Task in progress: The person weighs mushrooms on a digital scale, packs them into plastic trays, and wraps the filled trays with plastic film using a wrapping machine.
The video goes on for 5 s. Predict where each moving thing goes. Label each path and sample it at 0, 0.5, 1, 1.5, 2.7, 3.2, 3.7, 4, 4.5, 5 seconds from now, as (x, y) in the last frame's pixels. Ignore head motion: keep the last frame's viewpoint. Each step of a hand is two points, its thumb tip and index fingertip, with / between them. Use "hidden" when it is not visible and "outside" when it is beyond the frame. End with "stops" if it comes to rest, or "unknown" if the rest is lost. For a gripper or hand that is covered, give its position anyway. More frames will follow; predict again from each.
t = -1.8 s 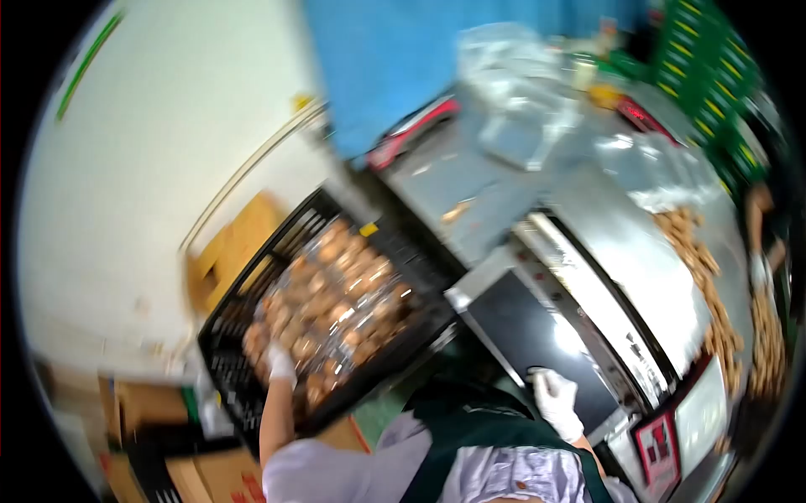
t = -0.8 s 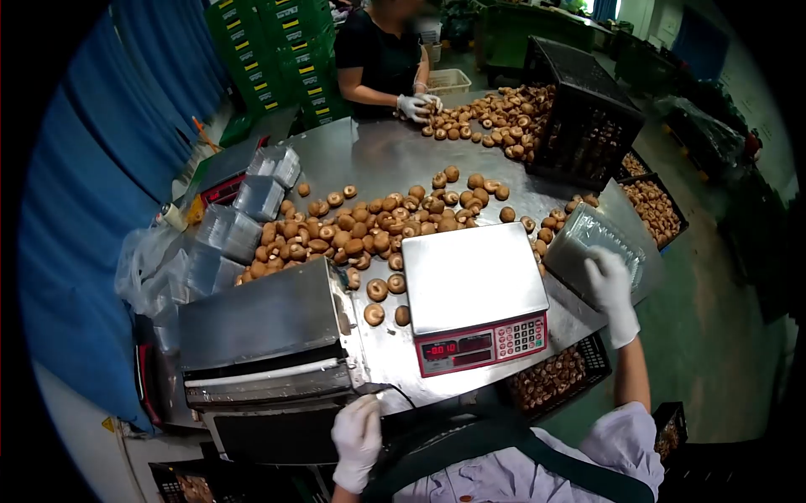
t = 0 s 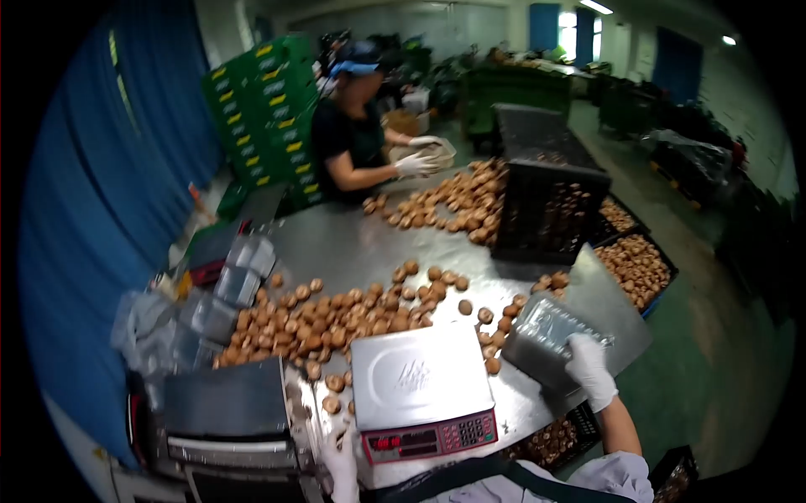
clear plastic tray: (558, 329) (426, 375) (421, 377) (429, 380) stops
bunch of brown mushrooms: hidden hidden hidden (361, 319) (338, 309) (332, 298) (404, 341) (427, 369) (429, 373) (436, 371)
left hand: (347, 435)/(345, 429) (333, 423)/(329, 418) (328, 404)/(331, 403) (313, 352)/(331, 353) (329, 319)/(325, 313) (338, 309)/(319, 292) (419, 370)/(382, 331) (435, 396)/(416, 366) (430, 404)/(404, 368) (426, 397)/(411, 363)
right hand: (574, 354)/(569, 344) (460, 396)/(455, 385) (396, 392)/(389, 372) (404, 309)/(409, 301) (349, 323)/(347, 298) (344, 314)/(340, 288) (417, 362)/(407, 325) (447, 381)/(441, 348) (465, 379)/(467, 341) (470, 370)/(467, 348)

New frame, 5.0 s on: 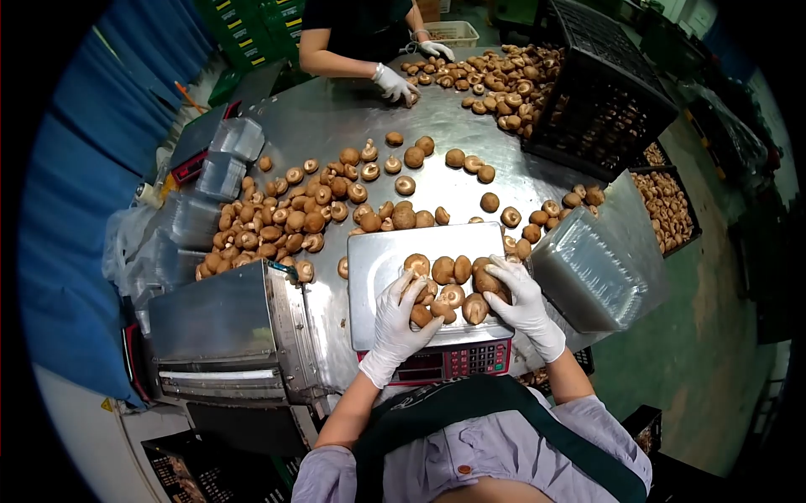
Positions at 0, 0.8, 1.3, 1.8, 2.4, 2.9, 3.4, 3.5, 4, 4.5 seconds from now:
bunch of brown mushrooms: (451, 289) (433, 294) (439, 298) (439, 298) (439, 298) (439, 298) (439, 298) (439, 298) (439, 298) (430, 300)
brown mushroom: hidden (425, 277) (448, 261) (494, 283) (547, 302) (547, 341) hidden hidden hidden hidden
large brown mushroom: (421, 316) (402, 322) (376, 293) (400, 273) (404, 277) (413, 284) (430, 283) (450, 301) hidden hidden
left hand: (436, 319)/(423, 279) (414, 320)/(395, 284) (385, 303)/(374, 283) (400, 272)/(395, 253) (400, 271)/(398, 255) (411, 282)/(409, 265) (431, 287)/(428, 263) (455, 303)/(451, 276) (369, 284)/(360, 266) (400, 292)/(379, 265)
right hand: (492, 294)/(493, 266) (438, 287)/(412, 264) (445, 280)/(447, 248) (492, 302)/(496, 276) (568, 289)/(536, 298) (554, 339)/(541, 333) (513, 339)/(521, 300) (474, 338)/(481, 298) (494, 333)/(504, 294) (462, 313)/(472, 270)

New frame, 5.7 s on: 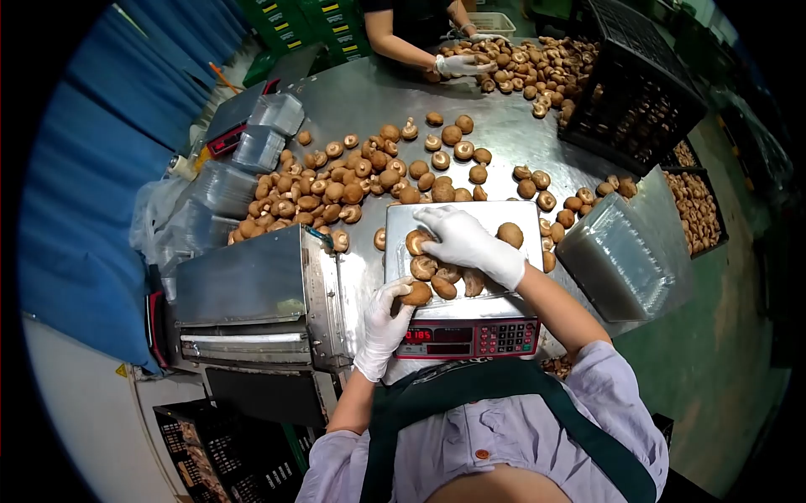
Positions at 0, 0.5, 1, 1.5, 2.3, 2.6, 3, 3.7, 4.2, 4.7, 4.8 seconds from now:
clear plastic tray: (463, 262) (463, 262) (463, 262) (463, 262) (463, 262) (463, 262) (463, 262) (456, 261) (403, 268) (253, 272) (248, 272)
bunch of brown mushrooms: (460, 264) (461, 264) (463, 266) (459, 261) (458, 262) (458, 262) (463, 261) (456, 262) (402, 270) (251, 273) (246, 274)
left hand: (412, 304)/(406, 289) (413, 304)/(409, 296) (425, 315)/(420, 288) (415, 303)/(417, 278) (372, 265)/(368, 251) (419, 274)/(408, 239) (458, 286)/(460, 243) (389, 272)/(390, 264) (331, 281)/(332, 274) (212, 287)/(214, 284) (207, 288)/(210, 284)
right hand: (425, 241)/(420, 214) (436, 256)/(432, 243) (497, 241)/(499, 214) (488, 257)/(487, 233) (536, 239)/(532, 219) (525, 253)/(526, 226) (484, 281)/(490, 244) (528, 257)/(527, 255) (471, 273)/(475, 278) (272, 278)/(286, 278) (264, 282)/(277, 281)

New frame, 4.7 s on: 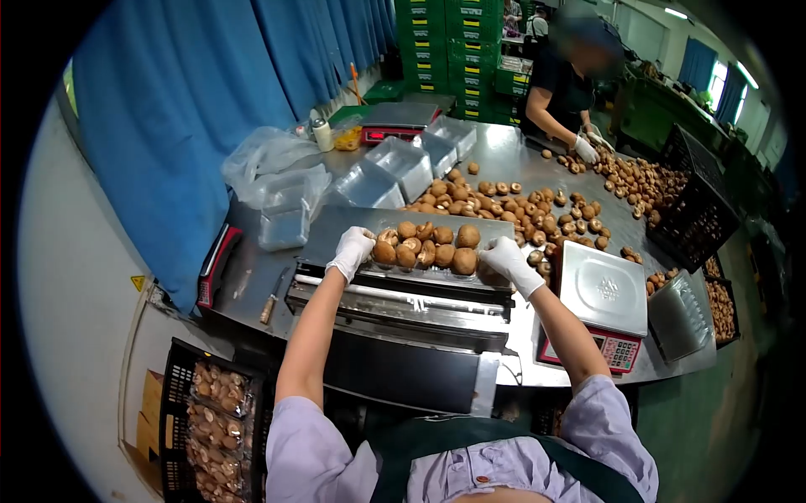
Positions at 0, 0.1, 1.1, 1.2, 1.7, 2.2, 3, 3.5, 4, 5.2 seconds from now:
clear plastic tray: (427, 248) (417, 247) (396, 229) (396, 229) (412, 254) (399, 307) (412, 399) (417, 407) (390, 415) (224, 500)
bunch of brown mushrooms: (427, 248) (418, 247) (396, 229) (396, 229) (412, 254) (399, 307) (413, 402) (417, 410) (391, 418) (224, 500)
sheet of clear plastic film: hidden hidden (385, 207) (402, 197) (411, 253) (397, 300) (407, 389) (408, 397) (379, 411) (218, 498)
left hand: (376, 242)/(375, 241) (365, 240)/(367, 239) (278, 191)/(276, 195) (327, 177)/(329, 164) (357, 223)/(365, 237) (334, 288)/(336, 294) (378, 410)/(387, 408) (408, 419)/(421, 426) (345, 393)/(355, 377) outside
right hand: (484, 252)/(488, 259) (472, 253)/(477, 258) (526, 234)/(523, 234) (498, 189)/(500, 173) (469, 243)/(469, 257) (467, 310)/(470, 307) (449, 395)/(446, 395) (480, 340)/(441, 355) (376, 398)/(371, 389) (371, 383)/(364, 383)

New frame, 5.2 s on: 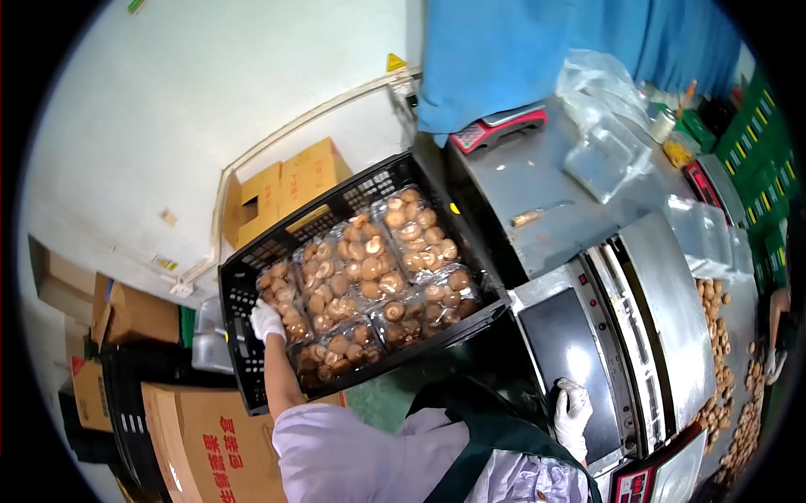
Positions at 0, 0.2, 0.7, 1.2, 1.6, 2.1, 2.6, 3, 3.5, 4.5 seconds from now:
left hand: (257, 298)/(261, 311) (266, 264)/(261, 267) (610, 272)/(618, 263) (658, 473)/(663, 470) (652, 466)/(654, 462) (663, 411)/(654, 411) (698, 386)/(681, 389) (716, 383)/(703, 390) (710, 380)/(703, 390) (698, 426)/(699, 393)
right hand: (565, 391)/(561, 387) (561, 390)/(559, 385) (653, 488)/(661, 482) outside unknown

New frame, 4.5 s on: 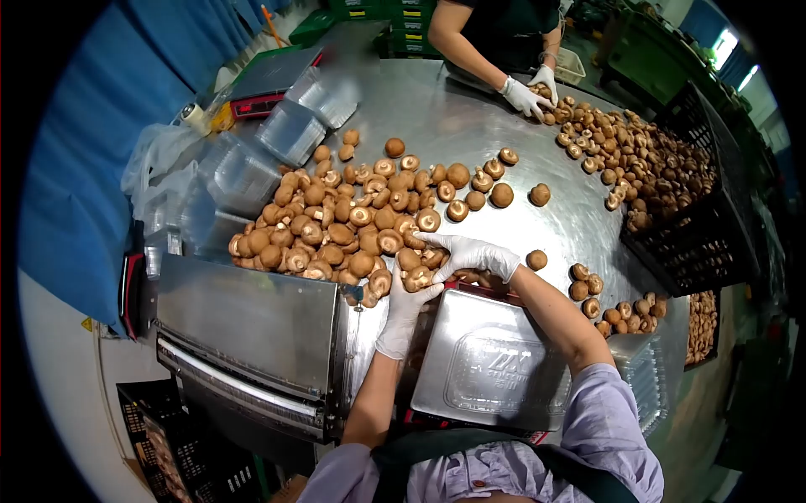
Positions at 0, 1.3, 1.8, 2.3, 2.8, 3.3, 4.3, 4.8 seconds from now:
bunch of brown mushrooms: (418, 264) (479, 263) (515, 378) (515, 382) (520, 378) (518, 382) (525, 402) (522, 405)
left hand: (443, 288)/(407, 254) (483, 311)/(475, 248) (510, 397)/(513, 352) (485, 409)/(494, 368) (517, 382)/(532, 347) (526, 388)/(536, 346) (501, 375)/(485, 320) (438, 372)/(435, 345)
right hand: (434, 284)/(413, 236) (487, 305)/(488, 229) (513, 402)/(537, 371) (543, 399)/(561, 381) (551, 379)/(576, 358) (556, 393)/(568, 377) (546, 417)/(570, 396) (513, 412)/(531, 401)

